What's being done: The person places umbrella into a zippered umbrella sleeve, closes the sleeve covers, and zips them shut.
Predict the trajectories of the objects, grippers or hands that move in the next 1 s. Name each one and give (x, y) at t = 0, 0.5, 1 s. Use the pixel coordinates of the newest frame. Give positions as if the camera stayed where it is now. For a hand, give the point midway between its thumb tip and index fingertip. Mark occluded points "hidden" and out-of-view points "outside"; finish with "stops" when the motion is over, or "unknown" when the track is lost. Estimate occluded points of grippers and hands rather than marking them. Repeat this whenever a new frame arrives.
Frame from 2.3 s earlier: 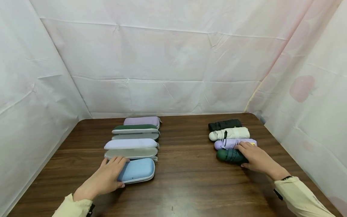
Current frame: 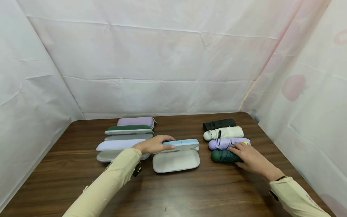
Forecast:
dark green folded umbrella: (231, 156) (227, 157) (210, 157)
right hand: (232, 157) (228, 158) (212, 158)

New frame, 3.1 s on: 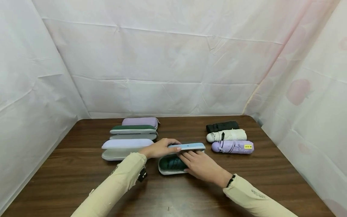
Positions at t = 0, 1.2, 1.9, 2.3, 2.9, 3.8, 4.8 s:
left hand: (181, 147) (182, 163) (182, 169) (173, 155) (164, 157) (160, 155) (161, 155)
right hand: (180, 165) (189, 160) (189, 165) (189, 166) (189, 166) (190, 166) (193, 166)

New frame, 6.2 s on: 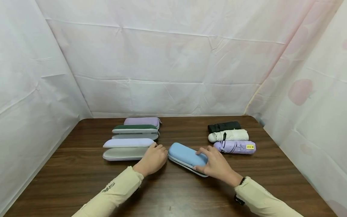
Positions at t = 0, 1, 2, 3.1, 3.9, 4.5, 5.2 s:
light blue zippered case: (189, 159) (190, 162) (188, 164) (185, 166) (185, 165) (185, 164) (187, 163)
left hand: (165, 158) (167, 159) (169, 160) (171, 162) (170, 162) (163, 162) (157, 164)
right hand: (195, 163) (191, 156) (187, 163) (186, 166) (188, 165) stops

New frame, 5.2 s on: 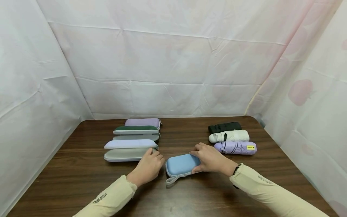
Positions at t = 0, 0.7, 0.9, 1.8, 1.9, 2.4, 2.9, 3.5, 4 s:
light blue zippered case: (188, 164) (187, 164) (187, 163) (187, 163) (187, 164) (186, 163) (189, 163) (188, 156) (188, 141)
left hand: (158, 165) (158, 167) (158, 167) (161, 176) (163, 178) (163, 176) (170, 163) (171, 157) (171, 142)
right hand: (190, 165) (190, 165) (190, 165) (188, 164) (188, 165) (193, 165) (202, 165) (200, 157) (198, 141)

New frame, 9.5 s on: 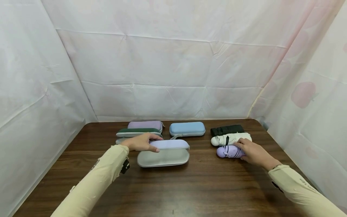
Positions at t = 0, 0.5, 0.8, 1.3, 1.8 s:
pale lavender zippered case: (164, 153) (178, 153) (181, 155) stops
left hand: (160, 146) (175, 145) (179, 148) stops

